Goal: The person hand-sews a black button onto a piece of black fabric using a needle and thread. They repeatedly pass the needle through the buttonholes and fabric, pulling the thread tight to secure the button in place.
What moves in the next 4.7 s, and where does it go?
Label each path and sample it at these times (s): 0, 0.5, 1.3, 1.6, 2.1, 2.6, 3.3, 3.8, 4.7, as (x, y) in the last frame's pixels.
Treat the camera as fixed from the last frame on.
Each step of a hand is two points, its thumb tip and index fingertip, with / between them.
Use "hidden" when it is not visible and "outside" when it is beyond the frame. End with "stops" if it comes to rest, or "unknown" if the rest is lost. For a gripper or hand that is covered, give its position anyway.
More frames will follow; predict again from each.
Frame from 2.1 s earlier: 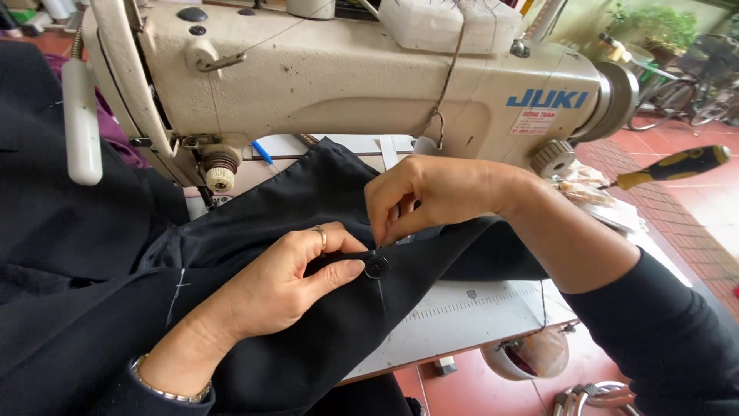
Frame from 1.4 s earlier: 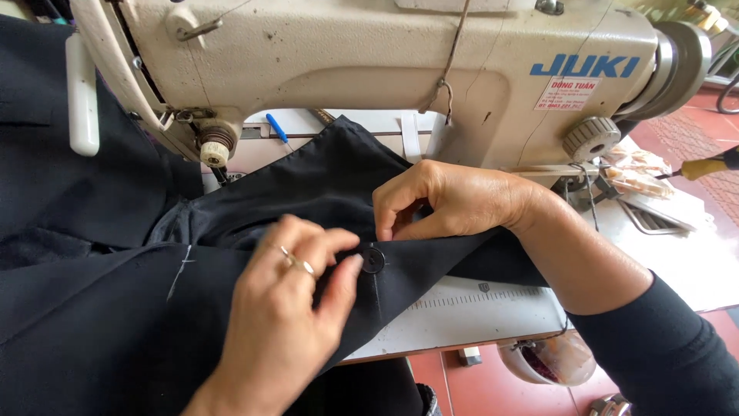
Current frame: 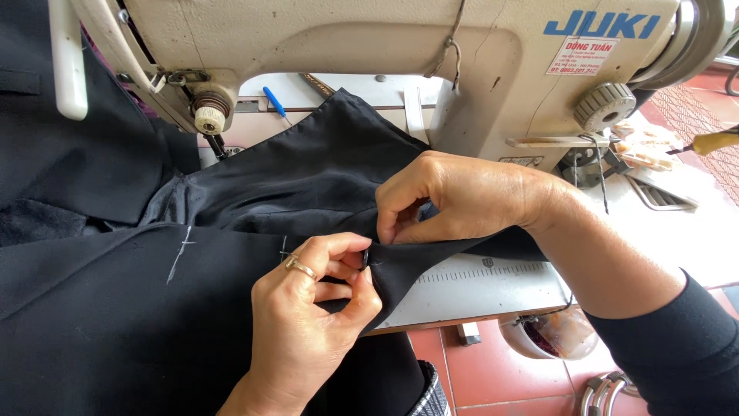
black jacket fabric: (214, 266) (212, 267) (212, 272) (212, 271) (215, 272) (214, 275) (211, 274) (211, 275) (194, 277)
black four-hole button: (365, 258) (364, 263) (366, 270) (366, 272) (366, 270) (363, 274) (363, 276) (364, 269) (363, 263)
sewing needle with black thread: hidden hidden hidden hidden hidden (380, 261) (376, 270) (374, 277) (365, 263)
left hand: (364, 271)/(366, 245) (362, 272)/(375, 248) (367, 284)/(375, 259) (369, 286)/(376, 259) (368, 287)/(376, 260) (366, 287)/(373, 263) (367, 290)/(372, 263) (367, 286)/(376, 261) (366, 277)/(362, 256)
right hand: (392, 243)/(391, 250) (385, 247)/(387, 253) (382, 258)/(381, 261) (381, 259)/(381, 264) (382, 260)/(387, 265) (391, 261)/(388, 264) (381, 263)/(388, 267) (389, 248)/(382, 243) (375, 278)/(372, 267)

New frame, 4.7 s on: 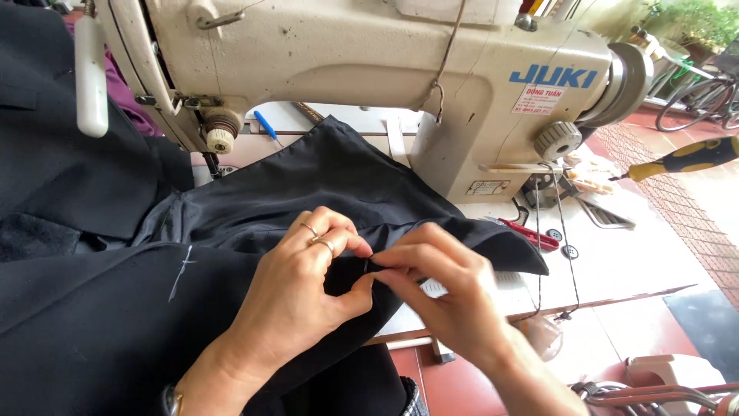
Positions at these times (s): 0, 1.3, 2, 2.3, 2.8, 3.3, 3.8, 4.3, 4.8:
black jacket fabric: (214, 277) (200, 216) (193, 202) (201, 205) (198, 206) (199, 210) (201, 218) (203, 220) (208, 223)
black four-hole button: (366, 265) (354, 208) (366, 201) (363, 209) (355, 201) (357, 204) (358, 215) (364, 223) (370, 232)
sewing needle with black thread: (372, 262) hidden (373, 220) (388, 215) hidden hidden hidden hidden (386, 192)
left hand: (369, 278)/(366, 259) (339, 203)/(349, 218) (357, 205)/(367, 203) (357, 210)/(362, 209) (350, 202)/(353, 207) (353, 203)/(357, 210) (351, 211)/(355, 220) (349, 212)/(351, 221) (353, 226)/(372, 226)
right hand: (381, 275)/(379, 265) outside (372, 225)/(392, 231) (393, 217)/(396, 230) (365, 221)/(379, 231) (374, 195)/(393, 211) (361, 198)/(374, 213) (337, 220)/(354, 233) (394, 192)/(419, 212)

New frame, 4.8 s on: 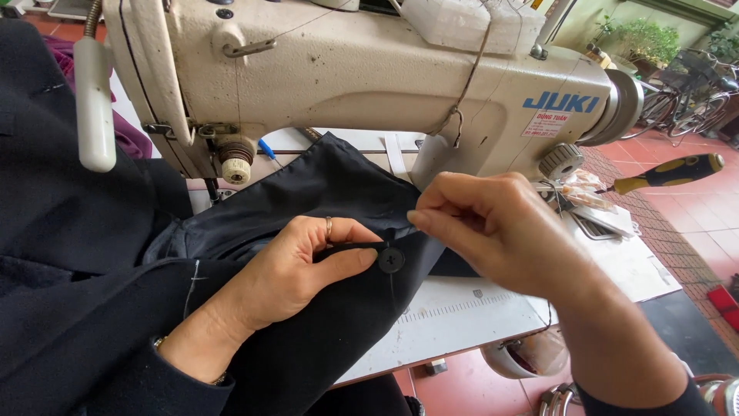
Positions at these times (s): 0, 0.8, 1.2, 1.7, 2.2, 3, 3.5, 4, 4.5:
black jacket fabric: (219, 260) (216, 260) (217, 254) (217, 249) (217, 249) (217, 255) (208, 259) (203, 256) (202, 255)
black four-hole button: (390, 260) (383, 249) (378, 242) (377, 239) (379, 240) (377, 242) (370, 234) (372, 239) hidden
sewing needle with black thread: (409, 220) (585, 136) (535, 138) (393, 245) (401, 237) (398, 239) (351, 228) (354, 234) hidden
left hand: (375, 255)/(391, 253) (375, 247)/(385, 255) (367, 242)/(377, 241) (363, 236)/(373, 236) (367, 239)/(374, 240) (371, 242)/(379, 239) (363, 236)/(366, 239) (366, 239)/(366, 244) (358, 236)/(363, 244)
right hand: (418, 220)/(443, 239) (628, 112)/(629, 111) (543, 115)/(543, 127) (405, 244)/(403, 247) (415, 235)/(413, 240) (407, 241)/(412, 245) (395, 267)/(389, 269) (362, 180)/(365, 184) (334, 222)/(356, 224)

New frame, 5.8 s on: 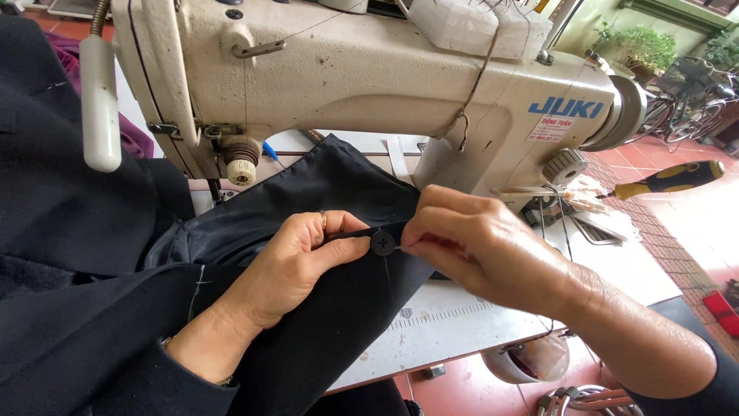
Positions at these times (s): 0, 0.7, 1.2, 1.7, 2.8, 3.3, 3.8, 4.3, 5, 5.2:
sewing needle with black thread: (398, 247) (400, 244) (393, 244) hidden (309, 174) (360, 214) (394, 240) (397, 239) (391, 241) (400, 243)
left hand: (370, 242)/(381, 243) (376, 247)/(384, 242) (375, 244)/(382, 245) (357, 252)/(366, 243) (370, 240)/(378, 247) (362, 231)/(369, 237) (363, 234)/(375, 237) (368, 240)/(377, 240) stops
right hand: (410, 244)/(412, 251) (409, 239)/(411, 247) (400, 243)/(409, 250) (365, 248)/(314, 262) (318, 165)/(330, 177) (443, 173)/(439, 172) (403, 239)/(404, 244) (410, 238)/(411, 244) (395, 243)/(400, 250) (410, 245)/(419, 250)

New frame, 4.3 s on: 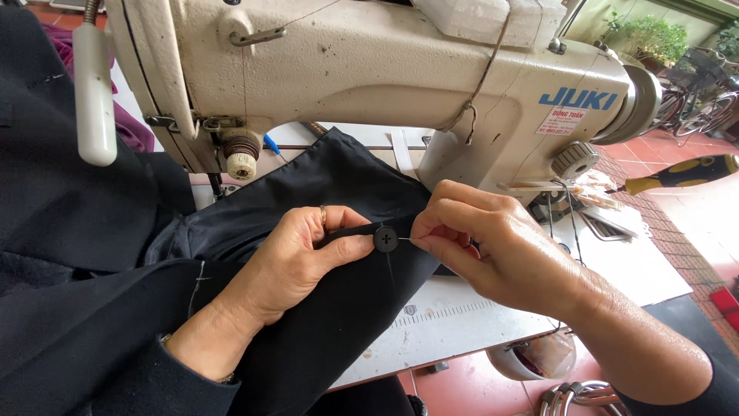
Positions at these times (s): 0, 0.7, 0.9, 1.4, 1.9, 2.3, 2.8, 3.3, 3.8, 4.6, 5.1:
black four-hole button: (386, 239) (385, 240) (385, 240) (380, 234) (383, 236) (379, 244) (384, 247) (403, 253) stops
sewing needle with black thread: (405, 239) (399, 242) (408, 243) (360, 226) (363, 229) (359, 230) (295, 195) outside (325, 236) (324, 247) (351, 246)
red thread snips: hidden hidden hidden hidden hidden hidden hidden hidden (632, 252) (549, 243) (607, 241)
left hand: (375, 240)/(384, 240) (381, 245)/(389, 240) (380, 242)/(387, 240) (373, 235)/(372, 247) (377, 238)/(377, 247) (376, 240)/(389, 237) (379, 242)/(367, 254) (383, 249)/(395, 222) (339, 226)/(337, 230) (344, 239)/(344, 247) (370, 238)/(370, 249)
right hand: (419, 238)/(420, 245) (403, 243)/(408, 251) (419, 246)/(428, 251) (411, 265)/(400, 262) (369, 184)/(366, 187) (370, 228)/(375, 231) (303, 187)/(321, 192) outside/(424, 11) (506, 278)/(496, 249) (543, 253)/(533, 240) (620, 258)/(599, 243)

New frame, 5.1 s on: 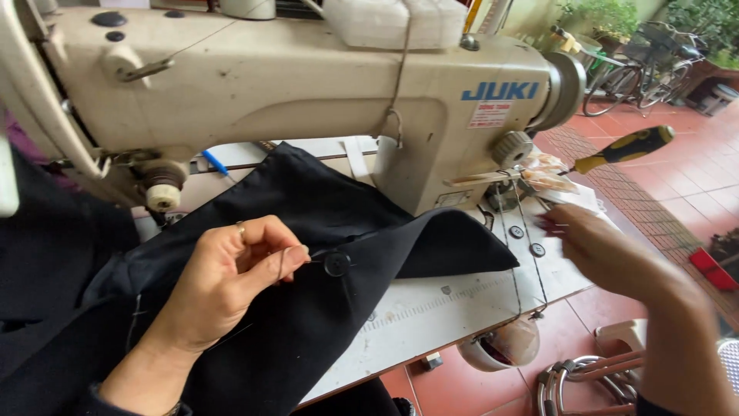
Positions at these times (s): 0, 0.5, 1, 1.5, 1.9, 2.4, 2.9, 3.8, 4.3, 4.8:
sewing needle with black thread: (281, 266) (280, 269) (285, 272) (283, 268) (318, 288) (370, 317) (433, 353) (395, 387) (405, 394) (405, 387)
red thread snips: (552, 225) (340, 257) (325, 271) (321, 281) (530, 197) (579, 241) (629, 294) stops
left hand: (299, 255)/(301, 266) (305, 260)/(299, 272) (301, 262)/(300, 275) (302, 254)/(296, 269) (292, 251)/(288, 268) (363, 247)/(360, 253) (436, 343)/(438, 338) (397, 415)/(408, 415) (392, 407)/(411, 401) (394, 411)/(411, 414)
right hand: (566, 241)/(546, 229) (359, 262)/(331, 235) (339, 275)/(326, 253) (328, 274)/(338, 264) (505, 204)/(486, 184) (572, 235)/(581, 213) (413, 379)/(398, 387) (510, 298)/(514, 265) (412, 399)/(408, 400) (421, 385)/(424, 395)

